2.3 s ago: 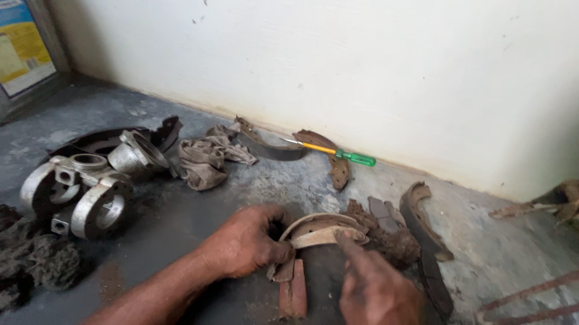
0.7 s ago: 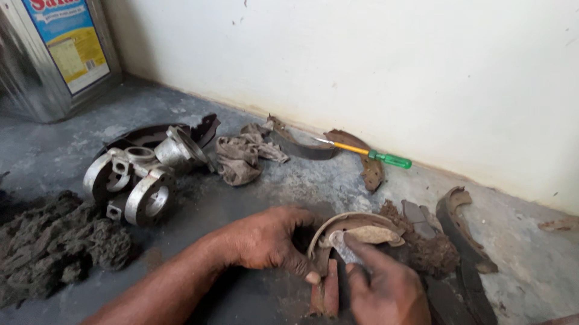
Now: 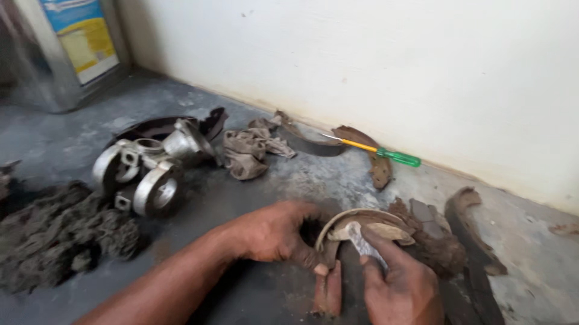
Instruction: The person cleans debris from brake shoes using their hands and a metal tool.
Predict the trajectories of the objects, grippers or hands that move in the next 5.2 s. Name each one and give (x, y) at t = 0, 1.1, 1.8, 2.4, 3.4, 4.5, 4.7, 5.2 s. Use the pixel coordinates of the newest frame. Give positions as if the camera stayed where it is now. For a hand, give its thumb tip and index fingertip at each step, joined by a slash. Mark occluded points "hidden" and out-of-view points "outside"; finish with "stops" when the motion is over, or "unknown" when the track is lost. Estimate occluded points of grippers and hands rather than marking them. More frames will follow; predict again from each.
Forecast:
flat metal file: (365, 246) (357, 240) (366, 239) (393, 241) (355, 235) (383, 237) (381, 235) (401, 239)
left hand: (321, 276)/(334, 237) (322, 273)/(331, 237) (321, 274)/(335, 232) (319, 274)/(340, 226) (325, 272)/(336, 246) stops
right hand: (371, 263)/(369, 239) (363, 255)/(363, 221) (369, 255)/(371, 222) (394, 251)/(394, 227) (367, 262)/(364, 229) (385, 249)/(388, 222) (385, 245)/(384, 219) (407, 255)/(409, 229)

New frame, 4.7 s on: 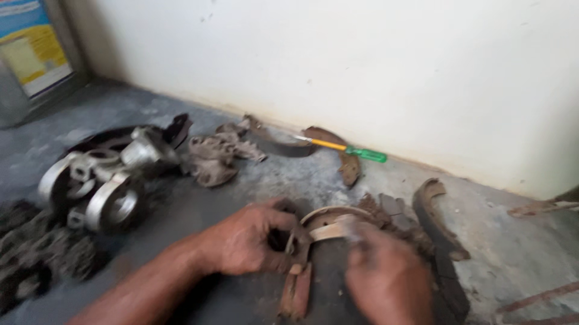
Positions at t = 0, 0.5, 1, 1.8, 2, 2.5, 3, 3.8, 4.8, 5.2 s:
curved brake shoe with lever: (327, 226) (328, 228) (327, 228) (331, 227) (312, 220) (298, 203) (290, 211) (296, 210) (298, 222) (293, 225)
flat metal file: (351, 233) (371, 235) (336, 237) (317, 237) (350, 224) (333, 236) (320, 228) hidden hidden hidden
left hand: (296, 274)/(307, 248) (297, 274)/(307, 250) (298, 276)/(308, 247) (295, 264)/(306, 236) (274, 234)/(280, 222) (281, 232)/(263, 227) (284, 238)/(267, 196) (287, 240)/(284, 194) (292, 249)/(286, 213) (294, 250)/(290, 211)
right hand: (355, 242)/(353, 217) (377, 250)/(379, 225) (347, 257)/(346, 225) (329, 261)/(327, 227) (355, 236)/(356, 206) (327, 249)/(332, 214) (335, 248)/(325, 227) (320, 230)/(311, 210) (323, 231)/(318, 216) (321, 236)/(325, 230)

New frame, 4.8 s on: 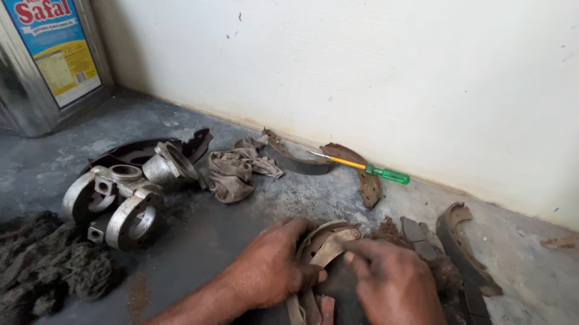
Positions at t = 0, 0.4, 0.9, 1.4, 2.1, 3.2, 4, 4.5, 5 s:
curved brake shoe with lever: (324, 247) (320, 252) (316, 249) (314, 246) (311, 244) (297, 306) stops
folded red sandpaper: (325, 311) (325, 311) (325, 311) (340, 323) (353, 306) (338, 275) (339, 266) (339, 263) (345, 263)
left hand: (319, 277)/(310, 237) (321, 278)/(315, 235) (311, 265)/(301, 223) (309, 260)/(298, 223) (308, 261)/(296, 225) (332, 250)/(325, 254) (334, 240)/(325, 247) (325, 239)/(318, 248) (326, 238)/(327, 236)
right hand: (348, 257)/(343, 240) (346, 263)/(349, 255) (346, 284)/(361, 289) (336, 301)/(343, 294) (337, 282)/(344, 262) (336, 264)/(344, 241) (340, 261)/(335, 239) (336, 261)/(341, 238) (343, 256)/(345, 240)

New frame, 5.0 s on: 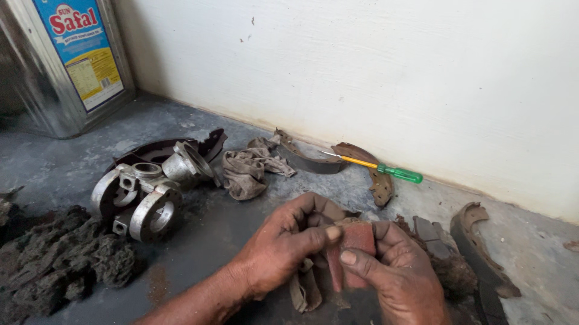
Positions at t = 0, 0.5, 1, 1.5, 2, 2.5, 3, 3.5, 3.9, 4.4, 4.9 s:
curved brake shoe with lever: (306, 280) (306, 280) (306, 280) (318, 242) (311, 241) (311, 239) (303, 250) (305, 262) (312, 264) (315, 269) (315, 240)
folded red sandpaper: (353, 253) (346, 256) (365, 237) (359, 234) (354, 232) (350, 230) (340, 244) (332, 252) hidden hidden hidden
left hand: (334, 229)/(336, 228) (338, 229)/(339, 233) (354, 239)/(329, 255) (320, 272)/(316, 211) (316, 265)/(322, 211) (316, 265)/(322, 211) (318, 270)/(322, 209) outside/(324, 214) (332, 298)/(320, 203) (318, 220)/(322, 209) (310, 221)/(318, 210)
right hand: (352, 250)/(354, 235) (355, 242)/(348, 238) (371, 251)/(358, 228) (373, 251)/(360, 216) (348, 272)/(333, 227) (354, 271)/(342, 225) (347, 273)/(338, 227) (330, 269)/(334, 229) (318, 276)/(332, 225) (328, 300)/(316, 255) outside/(307, 251)

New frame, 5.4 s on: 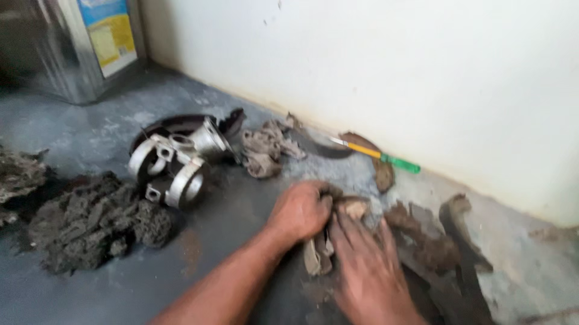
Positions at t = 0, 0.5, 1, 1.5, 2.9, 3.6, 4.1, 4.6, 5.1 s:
left hand: (330, 197)/(337, 190) (331, 197)/(338, 188) (332, 200)/(338, 192) (330, 198)/(336, 189) (329, 201)/(335, 195) (334, 203)/(339, 197) (332, 201)/(339, 195) (330, 201)/(336, 194) (339, 211)/(333, 198)
right hand: (346, 281)/(337, 222) (347, 289)/(334, 222) (356, 268)/(353, 210) (357, 266)/(350, 208) (337, 300)/(326, 236) (355, 258)/(349, 208) (358, 269)/(350, 208) (357, 286)/(336, 230) (352, 278)/(342, 243)

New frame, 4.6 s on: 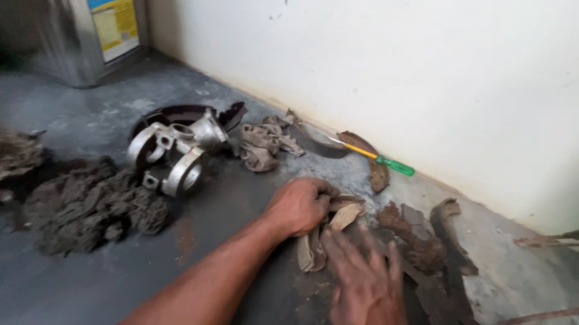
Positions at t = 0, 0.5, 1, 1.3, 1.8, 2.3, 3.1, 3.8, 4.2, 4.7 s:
curved brake shoe with lever: (327, 226) (329, 229) (354, 202) (357, 229) (351, 225) (348, 217) (346, 219) (337, 214) (329, 220) (321, 218)
folded red sandpaper: hidden hidden (410, 245) (422, 241) (370, 229) (376, 224) (369, 209) (358, 201) (364, 210) (348, 202)
left hand: (324, 199)/(330, 193) (332, 209)/(326, 197) (357, 217)/(357, 186) (339, 252)/(345, 219) (330, 243)/(336, 224) (324, 236)/(335, 215) (324, 237)/(336, 219) (320, 236)/(327, 212) (305, 242)/(304, 215) (296, 232)/(293, 214)
right hand: (346, 283)/(328, 228) (341, 275)/(333, 241) (423, 258)/(401, 231) (430, 262)/(416, 230) (367, 247)/(371, 217) (370, 249)/(376, 217) (363, 252)/(370, 201) (353, 246)/(358, 198) (361, 253)/(365, 203) (343, 248)/(349, 200)

